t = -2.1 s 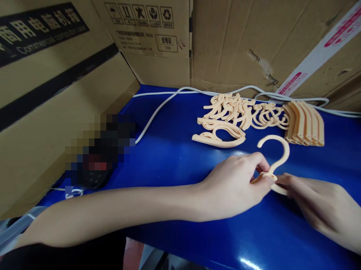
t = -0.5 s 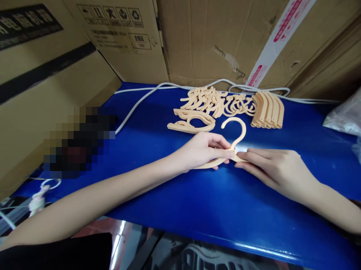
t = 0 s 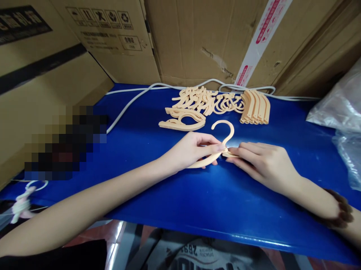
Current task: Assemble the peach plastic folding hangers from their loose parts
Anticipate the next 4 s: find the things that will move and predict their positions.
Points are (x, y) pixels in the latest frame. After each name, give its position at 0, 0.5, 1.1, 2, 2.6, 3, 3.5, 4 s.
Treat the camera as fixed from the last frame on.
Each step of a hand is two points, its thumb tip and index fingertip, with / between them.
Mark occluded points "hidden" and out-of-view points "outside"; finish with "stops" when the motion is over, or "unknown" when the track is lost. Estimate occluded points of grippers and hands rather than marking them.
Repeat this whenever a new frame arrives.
peach folding hanger with hook: (223, 149) (222, 154) (223, 150) (221, 148) (223, 148) (222, 151) (217, 142) (224, 145)
left hand: (229, 147)/(225, 152) (232, 157)/(225, 158) (225, 151)/(225, 154) (225, 150)/(223, 152) (218, 155)/(221, 147) (220, 155)/(214, 149) (215, 145)/(209, 140) (222, 152)/(213, 148)
right hand: (230, 159)/(228, 154) (230, 163)/(229, 159) (230, 163)/(224, 153) (229, 160)/(224, 156) (229, 157)/(227, 158) (227, 159)/(228, 157) (239, 150)/(235, 145) (233, 151)/(229, 139)

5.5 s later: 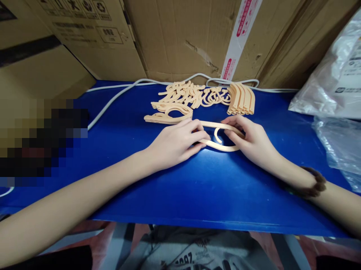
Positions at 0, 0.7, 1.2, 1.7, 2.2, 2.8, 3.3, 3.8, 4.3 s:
peach folding hanger with hook: (223, 137) (225, 139) (220, 136) (220, 137) (234, 127) (238, 126) (238, 125) (234, 127) (232, 130)
small peach hanger clip: hidden hidden hidden (178, 81) (191, 73) (200, 128) (202, 137) (200, 140) (202, 142)
left hand: (206, 143)/(207, 140) (205, 137)/(208, 133) (177, 87)/(178, 87) (183, 83)/(176, 83) (190, 78)/(193, 85) (207, 128)/(196, 137) (204, 133)/(196, 147) (202, 146)/(192, 143) (198, 141)/(190, 144)
right hand: (227, 131)/(223, 125) (227, 130)/(222, 126) (212, 153)/(211, 143) (213, 152)/(216, 150) (216, 152)/(215, 147) (219, 146)/(219, 139) (218, 146)/(212, 137) (216, 149)/(212, 140) (215, 148)/(213, 143)

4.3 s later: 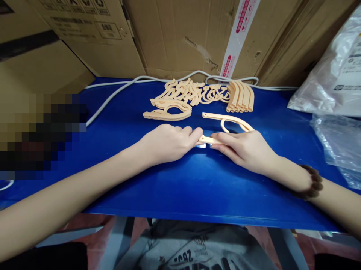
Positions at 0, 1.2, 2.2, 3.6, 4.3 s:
peach folding hanger with hook: (230, 126) (229, 128) (228, 127) (227, 126) (224, 120)
small peach hanger clip: (200, 138) hidden (195, 144) (198, 145) (193, 136)
left hand: (197, 137)/(189, 140) (199, 144)/(190, 144) (200, 146)/(188, 143) (198, 147)/(191, 148) (192, 136)/(187, 137)
right hand: (214, 145)/(212, 140) (214, 148)/(207, 141) (214, 147)/(209, 139) (215, 148)/(213, 140) (219, 138)/(221, 134)

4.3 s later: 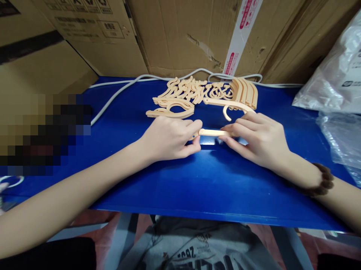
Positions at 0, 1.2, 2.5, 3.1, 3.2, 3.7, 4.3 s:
peach folding hanger with hook: (227, 119) (223, 135) (224, 131) (225, 131) (225, 131) (229, 129) (230, 127)
small peach hanger clip: (196, 134) (160, 127) (207, 120) (212, 127) (212, 127) (213, 127) (212, 124)
left hand: (195, 134)/(190, 136) (191, 151)/(195, 149) (196, 134)/(207, 135) (195, 132)/(199, 137) (195, 132)/(200, 137) (197, 133)/(197, 136) (200, 140)/(194, 133)
right hand: (222, 136)/(225, 133) (228, 127)/(224, 129) (229, 126)/(224, 124) (229, 126)/(224, 122) (229, 125)/(224, 122) (231, 122)/(227, 120) (234, 119)/(228, 115)

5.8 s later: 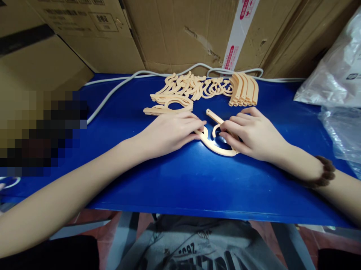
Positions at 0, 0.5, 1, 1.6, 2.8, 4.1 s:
peach folding hanger with hook: (218, 135) (216, 140) (210, 146) (200, 140) (195, 139) (198, 135)
small peach hanger clip: (204, 133) (206, 133) (206, 131) (208, 131) stops
left hand: (201, 135)/(202, 131) (202, 136)/(202, 133) (205, 138)/(202, 130) (199, 132)/(202, 130) (199, 127)/(200, 126) (166, 75)/(158, 85)
right hand: (221, 134)/(221, 134) (219, 140)/(219, 139) (222, 147)/(219, 149) (216, 142)/(217, 134) (214, 151)/(221, 149) (216, 146)/(217, 140)

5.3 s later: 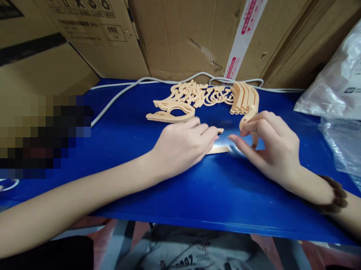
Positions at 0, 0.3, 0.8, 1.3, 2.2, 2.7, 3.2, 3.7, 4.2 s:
peach folding hanger with hook: (215, 149) (205, 145) (217, 148) (211, 138) (215, 136) (215, 137) (216, 138) (217, 137) (216, 141)
small peach hanger clip: (247, 119) (239, 132) (238, 131) (236, 132) (229, 133) (229, 134) (234, 136) (232, 137) (233, 142)
left hand: (217, 138)/(210, 138) (204, 133)/(204, 132) (220, 153)/(219, 140) (220, 150)/(219, 146) (216, 142)/(215, 142) (218, 144)/(217, 142) (219, 145)/(217, 145) (220, 142)/(217, 144) (219, 148)/(218, 146)
right hand: (232, 137)/(241, 139) (234, 135)/(239, 137) (234, 134)/(237, 133) (234, 132)/(235, 132) (230, 133)/(235, 141) (227, 141)/(231, 141) (227, 142)/(232, 143) (227, 140)/(238, 144) (226, 146)/(236, 151)

